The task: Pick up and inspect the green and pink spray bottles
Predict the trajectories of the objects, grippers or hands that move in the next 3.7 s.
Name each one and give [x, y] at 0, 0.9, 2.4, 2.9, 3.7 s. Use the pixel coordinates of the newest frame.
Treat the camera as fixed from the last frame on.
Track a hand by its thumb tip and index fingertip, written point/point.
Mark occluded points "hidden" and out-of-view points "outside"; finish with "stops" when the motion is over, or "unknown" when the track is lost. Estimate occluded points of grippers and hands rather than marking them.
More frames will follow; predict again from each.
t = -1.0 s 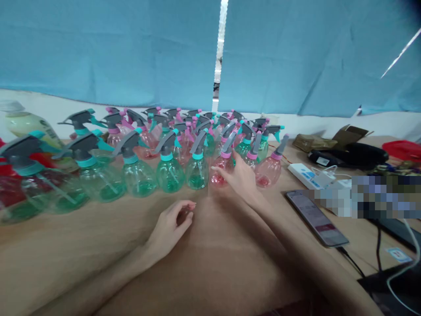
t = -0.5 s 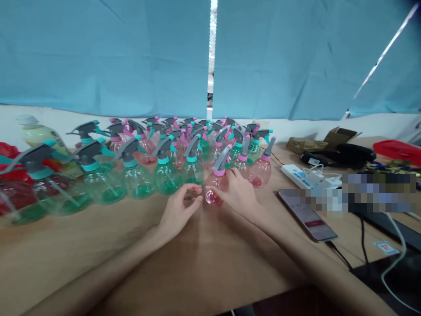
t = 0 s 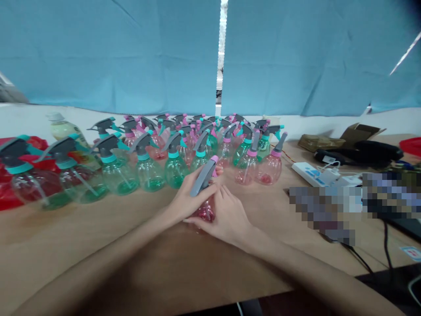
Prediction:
pink spray bottle with grey trigger head: [205, 197] [180, 189] stops
left hand: [218, 184]/[222, 167] [185, 178]/[195, 170] [187, 178]/[195, 169] stops
right hand: [186, 222]/[203, 189] [201, 218]/[198, 201] [207, 211]/[201, 198] [207, 210]/[202, 199] [208, 207]/[203, 197]

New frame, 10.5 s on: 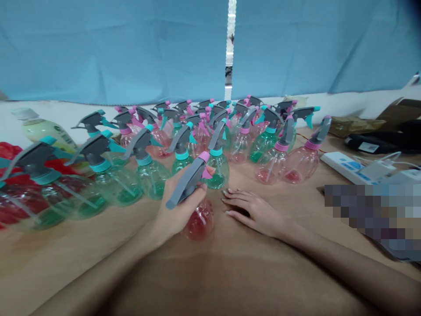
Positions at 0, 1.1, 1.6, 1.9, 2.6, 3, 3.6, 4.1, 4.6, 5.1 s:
left hand: [205, 184]/[207, 180] [204, 190]/[204, 189] [203, 189]/[207, 188] [204, 189]/[210, 182] [207, 187]/[207, 183] [205, 187]/[211, 176] [205, 189]/[210, 181] [205, 196]/[210, 192] [204, 190]/[211, 181] [206, 188]/[210, 181]

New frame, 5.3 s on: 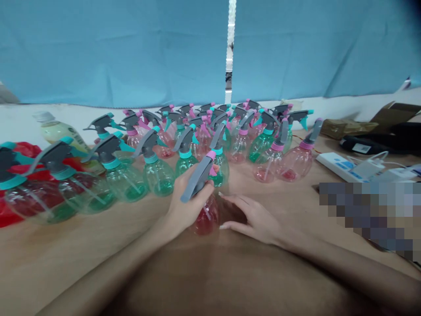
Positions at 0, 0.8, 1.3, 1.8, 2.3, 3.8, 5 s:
pink spray bottle with grey trigger head: [205, 197] [257, 191] [256, 176] [244, 157] stops
pink spray bottle with grey trigger head: [272, 156] [272, 156] [272, 156] [272, 156] [272, 156] [272, 186] [193, 203]
left hand: [211, 182]/[214, 177] [269, 177]/[266, 162] [245, 197]/[239, 179] [231, 209]/[234, 200] [231, 210]/[235, 202] [256, 199]/[248, 180] [201, 188]/[207, 175]
right hand: [225, 229]/[219, 197] [246, 223]/[247, 187] [251, 195]/[257, 169] [242, 170]/[248, 151] [239, 164]/[245, 147] [266, 196]/[274, 186] [223, 225]/[217, 203]

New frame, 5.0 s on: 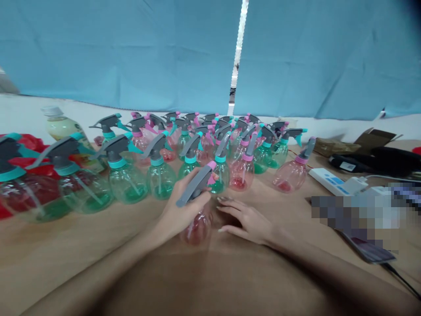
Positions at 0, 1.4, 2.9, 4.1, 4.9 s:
left hand: [207, 192]/[214, 180] [206, 191]/[212, 190] [208, 190]/[214, 184] [209, 191]/[215, 182] [207, 194]/[213, 192]
right hand: [223, 231]/[217, 210] [226, 226]/[217, 208] [230, 223]/[221, 209] [263, 222]/[249, 213] [228, 200]/[219, 197]

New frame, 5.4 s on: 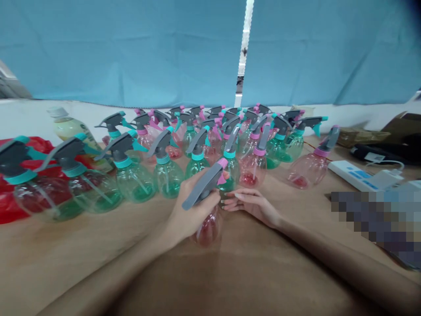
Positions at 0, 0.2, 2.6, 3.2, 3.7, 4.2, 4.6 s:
left hand: [217, 191]/[228, 175] [216, 191]/[224, 183] [214, 192]/[220, 192] [216, 190]/[226, 178] [217, 190]/[226, 178] [217, 189]/[222, 186] [214, 191]/[219, 191]
right hand: [237, 197]/[228, 196] [240, 196]/[230, 200] [230, 218]/[220, 211] stops

